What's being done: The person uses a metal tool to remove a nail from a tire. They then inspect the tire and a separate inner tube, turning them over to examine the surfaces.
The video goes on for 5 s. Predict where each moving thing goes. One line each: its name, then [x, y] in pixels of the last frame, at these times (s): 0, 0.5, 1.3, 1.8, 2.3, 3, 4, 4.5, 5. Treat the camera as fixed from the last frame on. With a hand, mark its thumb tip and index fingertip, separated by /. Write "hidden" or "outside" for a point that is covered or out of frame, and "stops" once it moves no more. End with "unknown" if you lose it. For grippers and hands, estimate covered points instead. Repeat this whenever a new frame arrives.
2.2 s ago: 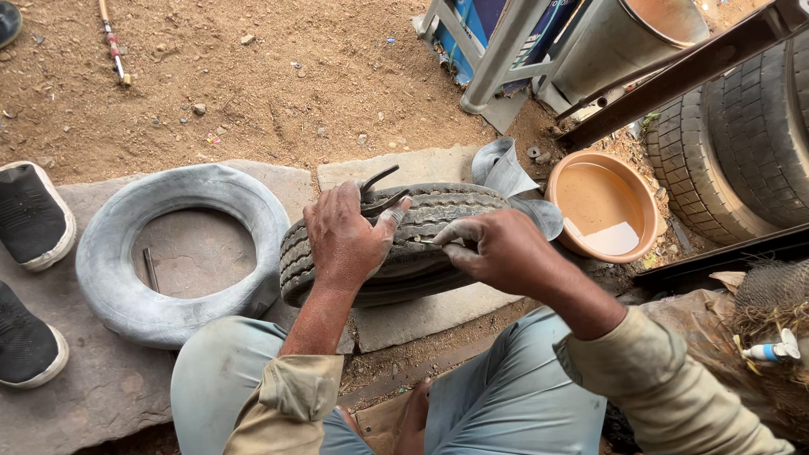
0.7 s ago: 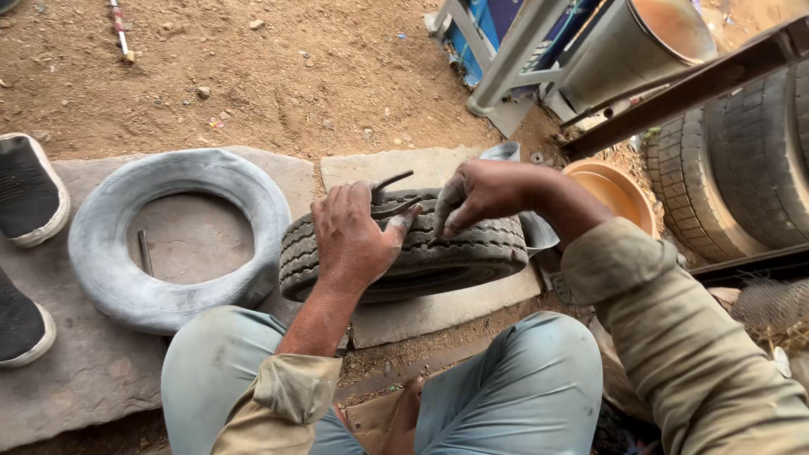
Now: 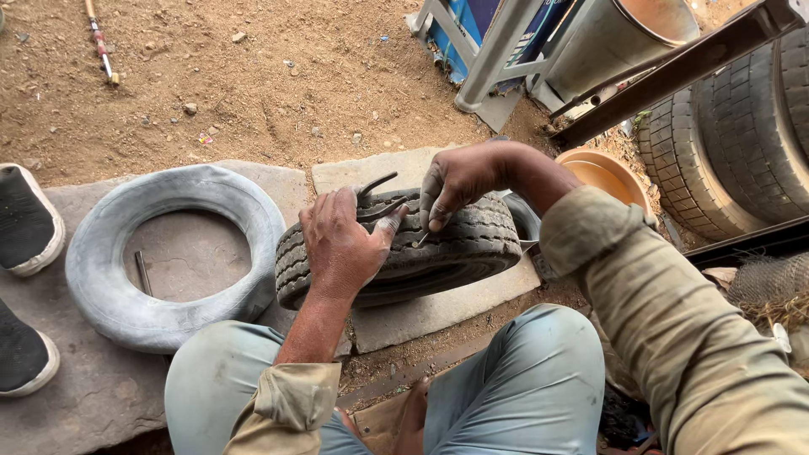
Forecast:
thin metal pick: [425, 236] [428, 250] [429, 240] [427, 238] [438, 224] [439, 223] [435, 248] [428, 249] [421, 250]
right hand: [433, 227]/[420, 225] [437, 268]/[430, 258] [440, 235]/[429, 228] [436, 233]/[436, 224] [416, 184]/[426, 184] [414, 181]/[431, 187] [452, 261]/[442, 247] [446, 256]/[441, 253] [431, 258]/[414, 252]

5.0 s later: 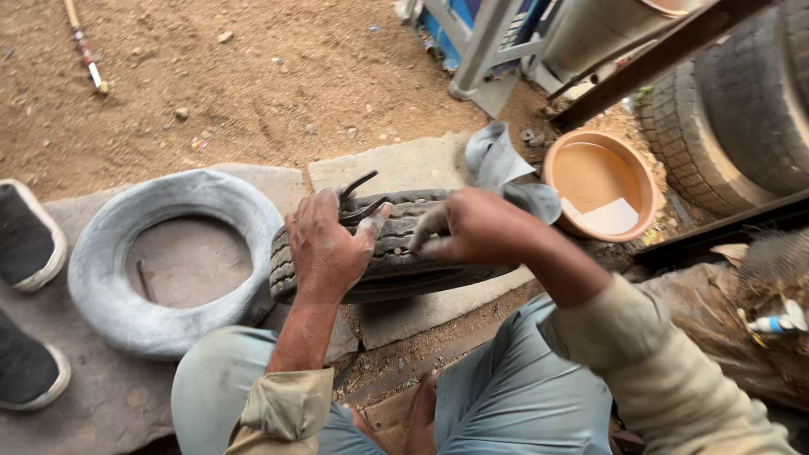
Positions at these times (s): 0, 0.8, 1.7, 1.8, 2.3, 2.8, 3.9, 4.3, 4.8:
thin metal pick: [415, 249] [426, 252] [407, 257] [408, 253] [406, 251] [409, 249] [415, 247] [415, 245] [451, 231]
left hand: [388, 211]/[348, 211] [401, 209]/[360, 209] [393, 207]/[352, 199] [392, 208]/[355, 210] [391, 203]/[351, 196] stops
right hand: [425, 257]/[407, 251] [437, 273]/[433, 258] [423, 264]/[416, 256] [424, 265]/[416, 253] [424, 271]/[416, 255] [426, 271]/[417, 253] [428, 268]/[424, 253] [429, 267]/[426, 253] [455, 250]/[456, 232]

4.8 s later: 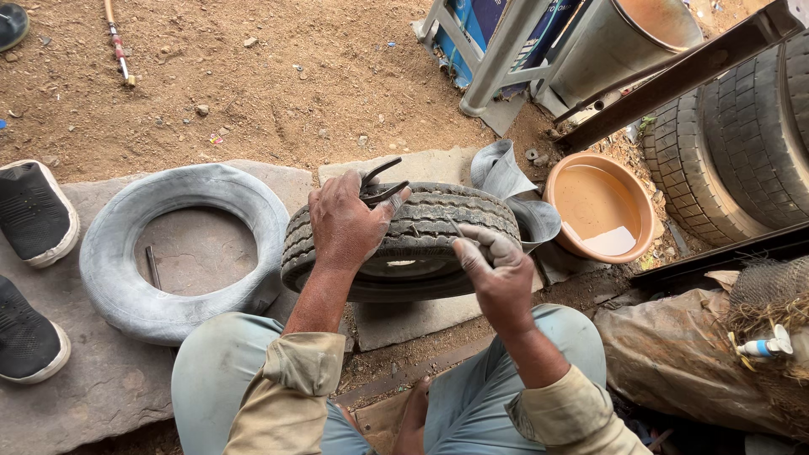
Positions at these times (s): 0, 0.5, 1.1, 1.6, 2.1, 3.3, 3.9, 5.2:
thin metal pick: [456, 229] [431, 222] [470, 226] [503, 228] [506, 227] stops
small nail: [406, 233] [406, 233] [443, 219] [477, 213] [481, 214] [483, 210] stops
right hand: [459, 247]/[461, 231] [429, 233]/[428, 220] [454, 218]/[446, 210] [481, 222]/[478, 209] [483, 225]/[481, 212] [483, 227]/[482, 208] [485, 227]/[484, 207] [486, 220]/[483, 208]

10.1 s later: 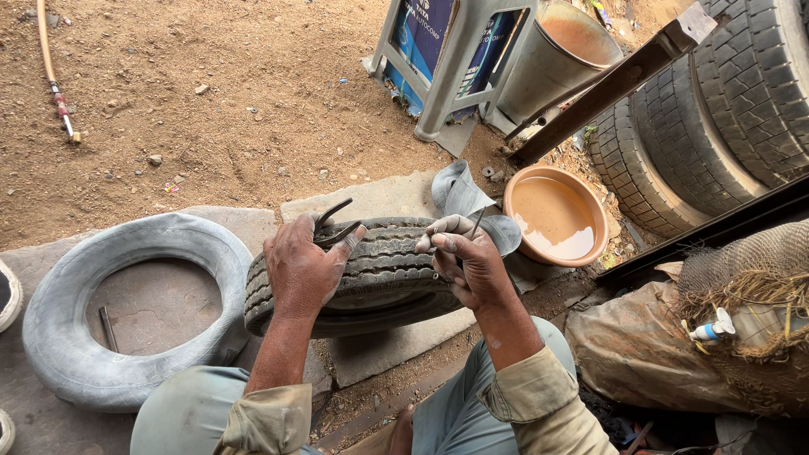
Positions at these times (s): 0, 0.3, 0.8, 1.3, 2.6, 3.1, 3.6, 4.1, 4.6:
small black tire on a wheel rim: [364, 277] [365, 277] [364, 277] [374, 274] hidden hidden [405, 260] [456, 279] [437, 278]
black metal pincers: [331, 225] [332, 226] [331, 225] [338, 224] hidden hidden hidden [416, 220] [539, 296]
thin metal pick: [464, 238] [465, 238] [465, 238] [471, 239] [550, 391] [509, 454] hidden hidden hidden
right hand: [441, 238]/[438, 230] [440, 238]/[439, 230] [438, 236]/[438, 231] [450, 231]/[443, 227] [538, 399]/[539, 404] outside outside/[544, 442] outside/[664, 446] [502, 338]/[505, 316]

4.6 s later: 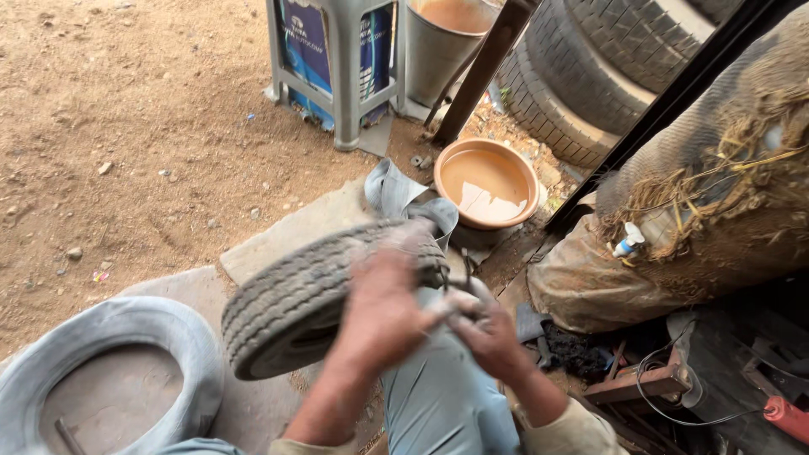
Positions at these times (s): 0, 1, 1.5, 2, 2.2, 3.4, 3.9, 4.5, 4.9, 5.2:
small black tire on a wheel rim: [331, 298] [305, 313] [299, 293] [311, 282] [315, 284] [313, 284] [322, 279] [322, 275] [331, 279] [331, 289]
left hand: [452, 294]/[418, 231] [334, 333]/[253, 277] [259, 326]/[193, 293] [261, 318]/[196, 288] [268, 313]/[201, 285] [260, 319]/[197, 292] [286, 287]/[221, 263] [301, 285]/[212, 259] [303, 291]/[223, 258] [306, 293]/[229, 259]
right hand: [449, 325]/[449, 302] [411, 344]/[406, 337] [322, 301]/[295, 295] [328, 262]/[307, 267] [317, 261]/[288, 267] [272, 293]/[245, 306] [313, 269]/[269, 278] [341, 240]/[309, 228] [308, 267]/[292, 277] [268, 309]/[252, 326]

